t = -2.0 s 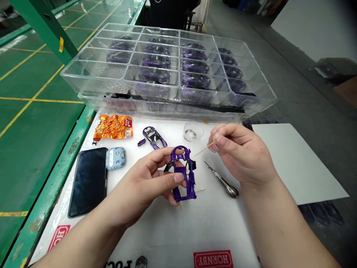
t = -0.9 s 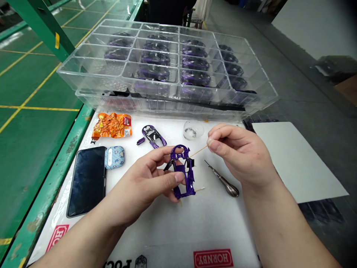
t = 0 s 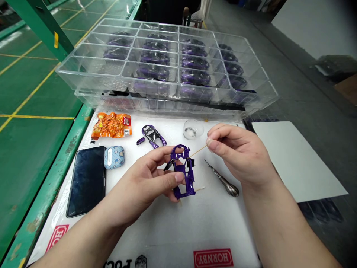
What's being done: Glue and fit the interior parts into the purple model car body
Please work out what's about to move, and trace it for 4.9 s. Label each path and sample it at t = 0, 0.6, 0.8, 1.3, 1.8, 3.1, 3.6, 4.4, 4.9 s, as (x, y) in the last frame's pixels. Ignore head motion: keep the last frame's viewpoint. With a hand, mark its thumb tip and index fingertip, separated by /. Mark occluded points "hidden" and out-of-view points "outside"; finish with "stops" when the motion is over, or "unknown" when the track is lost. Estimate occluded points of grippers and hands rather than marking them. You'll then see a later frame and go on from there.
purple model car body: (182, 171) (182, 171) (180, 169) (181, 170) (181, 171) (189, 178) stops
wooden toothpick: (199, 150) (201, 146) (205, 129) (199, 129) (204, 126) (207, 135) (193, 151) (189, 155) (187, 157)
left hand: (189, 176)/(187, 153) (190, 174)/(186, 152) (189, 171)/(182, 151) (191, 172)/(185, 154) (192, 173)/(186, 155) (199, 182)/(192, 160) (197, 182)/(192, 158) stops
right hand: (205, 142)/(208, 144) (213, 138)/(214, 137) (213, 125)/(214, 126) (204, 126)/(203, 128) (211, 120)/(214, 123) (216, 126)/(217, 131) (202, 138)/(202, 144) (199, 142)/(199, 145) (196, 145)/(199, 148)

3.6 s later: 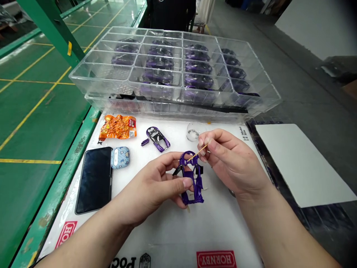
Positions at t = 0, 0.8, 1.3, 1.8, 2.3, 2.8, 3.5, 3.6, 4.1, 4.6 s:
wooden toothpick: (197, 153) (193, 156) (191, 158) (189, 159) (189, 160) (189, 162) (190, 162) (190, 162) (211, 133) (204, 134)
right hand: (205, 140)/(206, 145) (202, 144)/(203, 146) (199, 147)/(202, 149) (199, 150)/(200, 151) (198, 150)/(200, 153) (196, 154)/(199, 156) (198, 152)/(199, 154) (198, 152)/(199, 155) (220, 130)/(219, 131) (207, 132)/(204, 132)

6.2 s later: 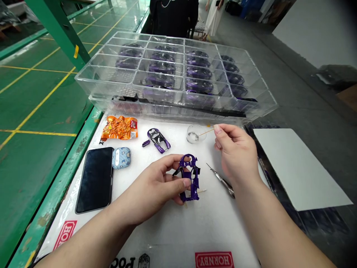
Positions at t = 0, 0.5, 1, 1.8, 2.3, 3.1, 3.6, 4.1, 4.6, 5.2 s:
purple model car body: (189, 177) (189, 177) (190, 179) (193, 184) (193, 184) (193, 184) (193, 184) (188, 175) (189, 174) (189, 170)
wooden toothpick: (206, 132) (208, 132) (203, 147) (193, 160) (191, 162) (191, 162) (191, 162) (228, 128) (210, 133) (211, 135)
left hand: (202, 182)/(193, 164) (202, 182)/(194, 164) (202, 183)/(194, 163) (205, 192)/(200, 168) (205, 192)/(199, 168) (204, 189)/(198, 168) (205, 193)/(199, 169) (195, 178)/(191, 159) (197, 180)/(190, 157) (196, 174)/(189, 150)
right hand: (213, 127)/(214, 127) (217, 124)/(220, 127) (213, 138)/(211, 139) (198, 149)/(199, 150) (198, 151)/(199, 152) (198, 152)/(198, 152) (197, 152)/(198, 153) (240, 122)/(239, 124) (213, 130)/(209, 130) (219, 134)/(213, 137)

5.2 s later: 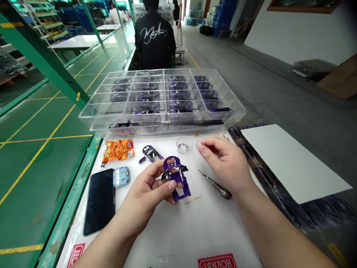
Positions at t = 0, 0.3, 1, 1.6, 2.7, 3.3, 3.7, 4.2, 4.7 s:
purple model car body: (176, 179) (173, 175) (171, 174) (172, 173) (171, 171) (169, 171) (171, 170) (175, 170) (175, 171)
left hand: (180, 181)/(176, 162) (174, 181)/(171, 160) (174, 182)/(170, 159) (174, 180)/(169, 158) (174, 175)/(169, 163) (167, 171)/(168, 164) (168, 173)/(167, 165) (175, 179)/(170, 173) (176, 181)/(171, 175)
right hand: (197, 145)/(195, 148) (179, 173)/(176, 158) (177, 175)/(175, 167) (178, 174)/(174, 164) (176, 172)/(175, 165) (173, 175)/(175, 169) (177, 172)/(174, 169) (181, 169)/(177, 166) (181, 170)/(176, 166)

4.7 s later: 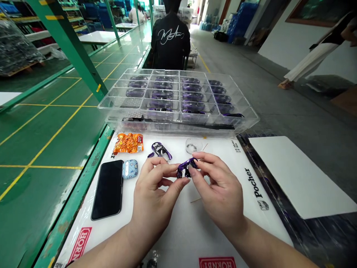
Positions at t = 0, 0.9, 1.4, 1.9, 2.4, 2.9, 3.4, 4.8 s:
purple model car body: (187, 168) (185, 180) (183, 170) (186, 170) (186, 169) (193, 172) (196, 176) (176, 165)
left hand: (187, 177)/(182, 171) (183, 168)/(190, 171) (183, 181)/(179, 154) (190, 183)/(183, 158) (191, 176)/(182, 162) (191, 176)/(197, 178) (195, 186)/(200, 183) (168, 155)/(186, 153)
right hand: (192, 168)/(188, 163) (192, 166)/(189, 162) (192, 159)/(193, 159) (197, 159)/(198, 157) (201, 156)/(196, 159) (200, 162)/(195, 159) (193, 176)/(196, 165) (203, 197)/(199, 202)

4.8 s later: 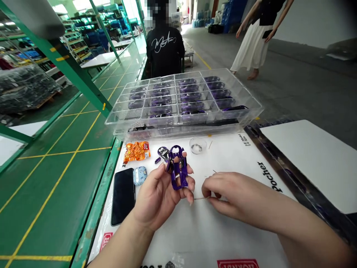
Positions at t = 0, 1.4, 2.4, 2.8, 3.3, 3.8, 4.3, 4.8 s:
purple model car body: (178, 167) (188, 175) (191, 180) (192, 182) (191, 183) stops
wooden toothpick: (201, 198) (196, 181) stops
left hand: (168, 159)/(188, 155) (195, 196)/(187, 159) (182, 179)/(189, 160) (189, 189)/(191, 162) (193, 192)/(189, 163) (194, 194)/(189, 164) (195, 196)/(192, 166) (196, 201)/(189, 166)
right hand: (212, 197)/(209, 202) (210, 187)/(200, 182) (210, 185)/(202, 183) (210, 185)/(203, 180) (211, 187)/(203, 181) (209, 187)/(202, 180) (211, 186)/(204, 180) (207, 186)/(201, 179)

